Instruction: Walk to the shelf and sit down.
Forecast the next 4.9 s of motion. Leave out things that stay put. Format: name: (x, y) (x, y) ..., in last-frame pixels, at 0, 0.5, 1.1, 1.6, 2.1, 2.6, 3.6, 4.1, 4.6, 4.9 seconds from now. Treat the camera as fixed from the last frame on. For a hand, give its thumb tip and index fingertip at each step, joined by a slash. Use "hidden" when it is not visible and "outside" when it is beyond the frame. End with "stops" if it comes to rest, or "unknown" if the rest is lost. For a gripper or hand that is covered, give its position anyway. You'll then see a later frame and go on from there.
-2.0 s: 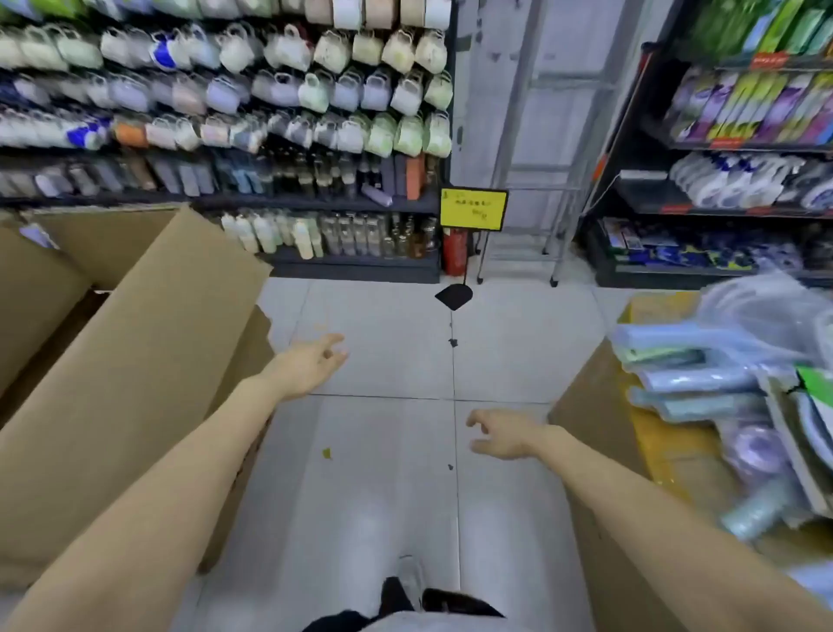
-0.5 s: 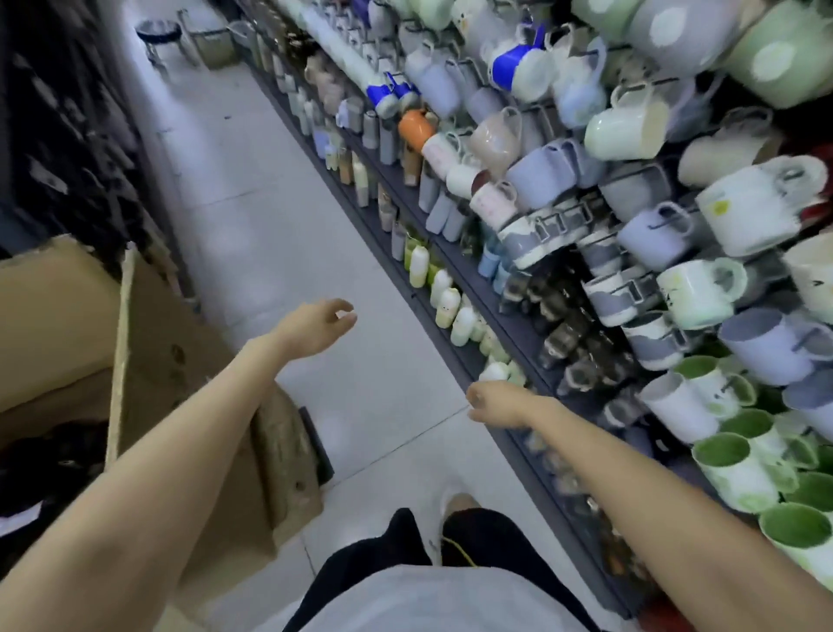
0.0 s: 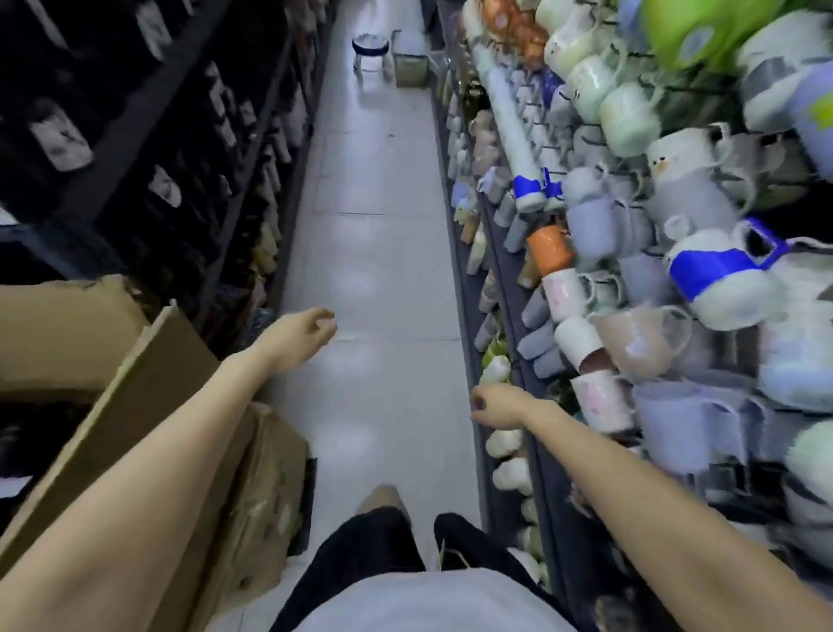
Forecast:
left hand: (336, 323)/(332, 316) (313, 170)/(309, 173) (349, 43)/(346, 48) outside outside outside outside outside outside (423, 7)/(422, 11)
right hand: (470, 413)/(471, 402) (397, 232)/(399, 233) (411, 104)/(413, 109) (400, 33)/(401, 39) outside/(406, 3) outside outside outside outside (423, 15)/(425, 20)

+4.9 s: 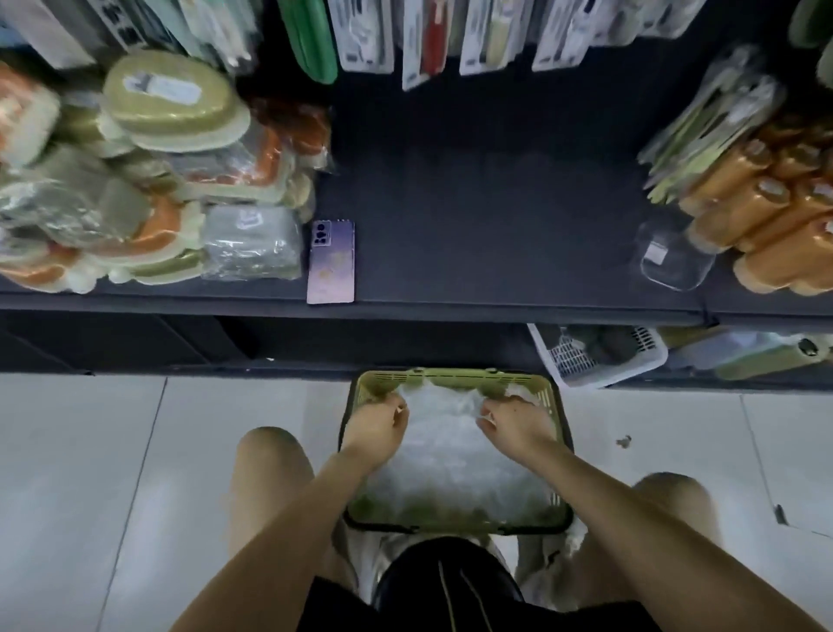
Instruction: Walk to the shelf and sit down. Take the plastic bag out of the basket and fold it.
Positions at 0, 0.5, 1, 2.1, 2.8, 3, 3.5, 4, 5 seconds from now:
clear plastic bag: hidden (439, 434) (466, 480) (461, 417) (456, 382) (467, 391) (468, 381) (440, 354) (469, 367)
left hand: (403, 404)/(402, 410) (411, 402)/(410, 397) (432, 439)/(433, 445) (453, 377)/(450, 378) (375, 314)/(388, 320) (386, 303)/(379, 298) (461, 318)/(456, 319) (363, 293)/(368, 293) (426, 339)/(429, 346)
right hand: (477, 410)/(481, 403) (452, 428)/(455, 431) (486, 458)/(487, 457) (481, 402)/(495, 364) (532, 344)/(528, 346) (519, 342)/(520, 344) (538, 324)/(540, 305) (558, 357)/(555, 319) (519, 287)/(513, 300)

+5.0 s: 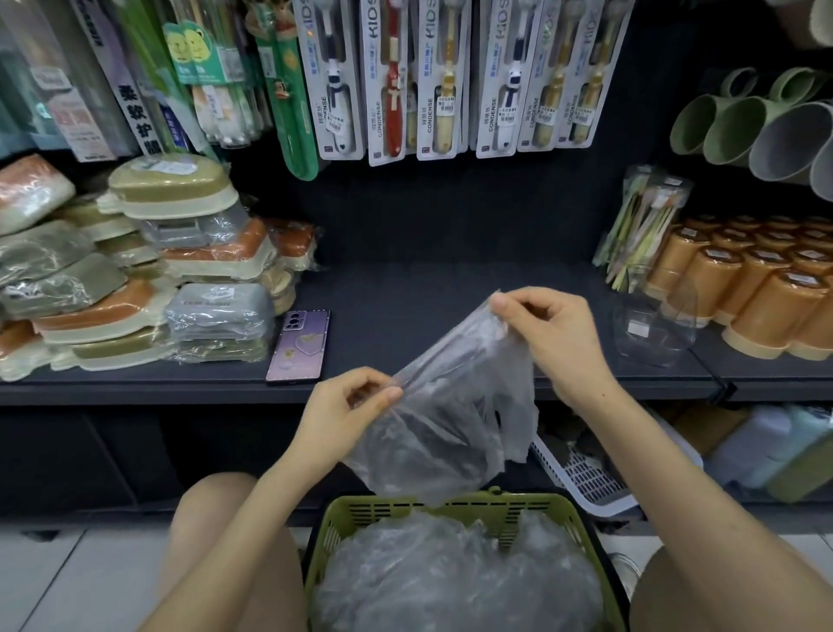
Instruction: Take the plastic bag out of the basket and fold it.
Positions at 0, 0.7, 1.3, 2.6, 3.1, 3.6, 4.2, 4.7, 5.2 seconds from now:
clear plastic bag: (449, 410) (459, 410) (403, 350) (444, 320) (447, 315) (452, 312) (461, 322) (441, 337) (437, 339)
left hand: (397, 390)/(400, 392) (450, 305)/(454, 326) (355, 258)/(357, 263) (372, 258)/(376, 279) (409, 343)/(410, 350) (364, 328)/(365, 326) (388, 341)/(360, 336) (390, 363)/(389, 369) (374, 317)/(382, 322)
right hand: (490, 296)/(486, 311) (475, 290)/(464, 284) (500, 382)/(504, 382) (499, 316)/(498, 307) (497, 340)/(506, 352) (537, 344)/(536, 322) (558, 373)/(549, 356) (399, 305)/(396, 288) (414, 288)/(418, 271)

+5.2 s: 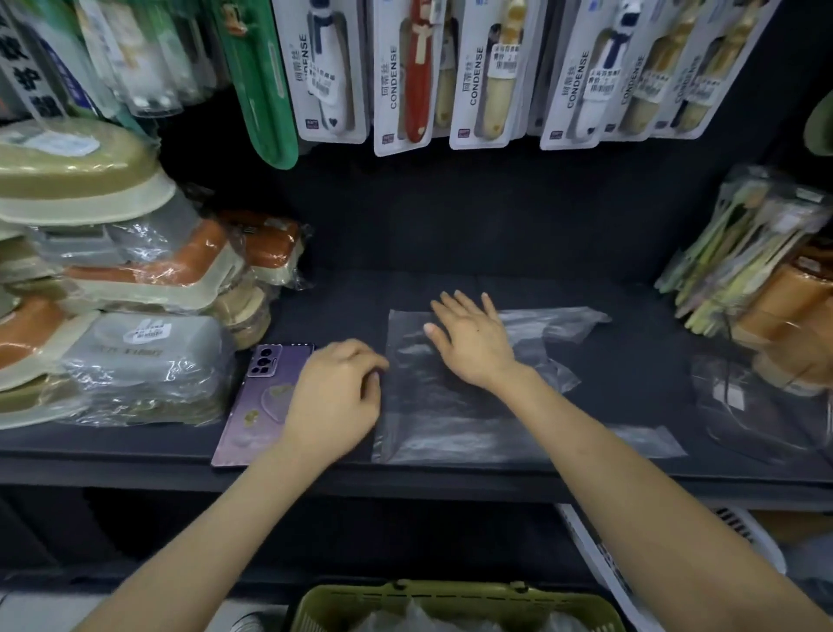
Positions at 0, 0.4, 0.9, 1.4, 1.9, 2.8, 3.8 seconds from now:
clear plastic bag: (456, 397) (457, 396) (479, 399) (478, 406) (476, 402) (475, 395) (482, 391)
left hand: (370, 374)/(381, 374) (424, 337)/(409, 309) (425, 336)/(407, 307) (428, 342)/(413, 307) (436, 339)/(415, 310) (436, 333)/(426, 312) (441, 427)/(423, 365)
right hand: (427, 320)/(433, 294) (469, 324)/(487, 325) (565, 319)/(576, 328) (589, 338)/(591, 335) (591, 319)/(590, 313) (498, 324)/(496, 310) (539, 422)/(520, 376)

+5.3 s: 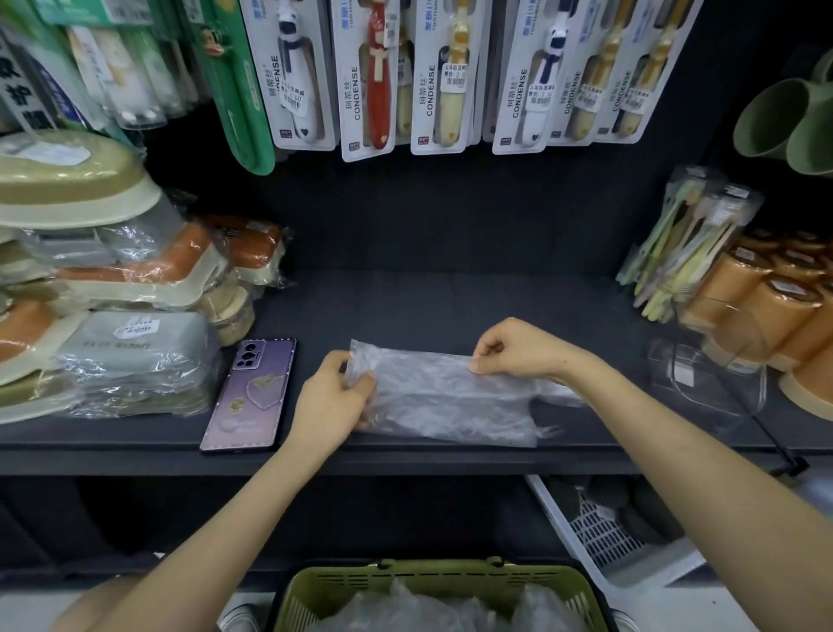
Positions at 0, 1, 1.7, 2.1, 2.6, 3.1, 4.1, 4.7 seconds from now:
clear plastic bag: (445, 395) (434, 394) (469, 401) (467, 387) (450, 383) (449, 383) (465, 386) (474, 400)
left hand: (369, 372)/(366, 368) (428, 415)/(404, 350) (427, 417)/(403, 352) (417, 408)/(411, 400) (382, 362)/(389, 368) (388, 366)/(385, 349) (426, 392)/(418, 349) (427, 391)/(417, 342)
right hand: (467, 367)/(474, 374) (440, 384)/(442, 359) (494, 438)/(495, 428) (504, 394)/(505, 407) (487, 366)/(496, 376) (478, 365)/(481, 376) (504, 381)/(505, 352) (546, 408)/(552, 422)

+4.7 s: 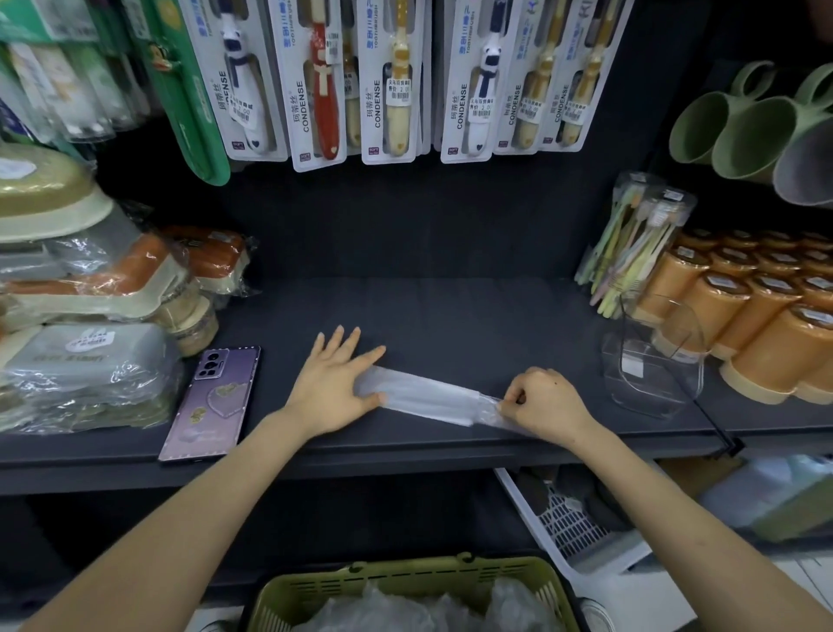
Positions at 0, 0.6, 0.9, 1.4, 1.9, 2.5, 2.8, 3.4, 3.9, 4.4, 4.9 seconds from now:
clear plastic bag: (436, 399) (403, 396) (411, 351) (398, 372) (390, 390) (425, 400) (430, 395) (428, 398) (424, 387) (425, 380) (420, 386)
left hand: (389, 392)/(381, 345) (456, 430)/(465, 414) (417, 365)/(426, 371) (403, 366)/(412, 370) (356, 336)/(347, 327) (420, 391)/(419, 360) (424, 390)/(416, 359) (390, 391)/(390, 358) (397, 371)/(392, 332) (423, 391)/(428, 382) (410, 378)/(415, 378)
right hand: (504, 403)/(510, 416) (486, 426)/(499, 432) (471, 364)/(463, 356) (413, 392)/(419, 403) (417, 403)/(424, 406) (445, 380)/(448, 387) (439, 400)/(439, 376) (496, 380)/(500, 406) (472, 377)/(479, 385) (463, 326)/(469, 326) (433, 386)/(426, 384)

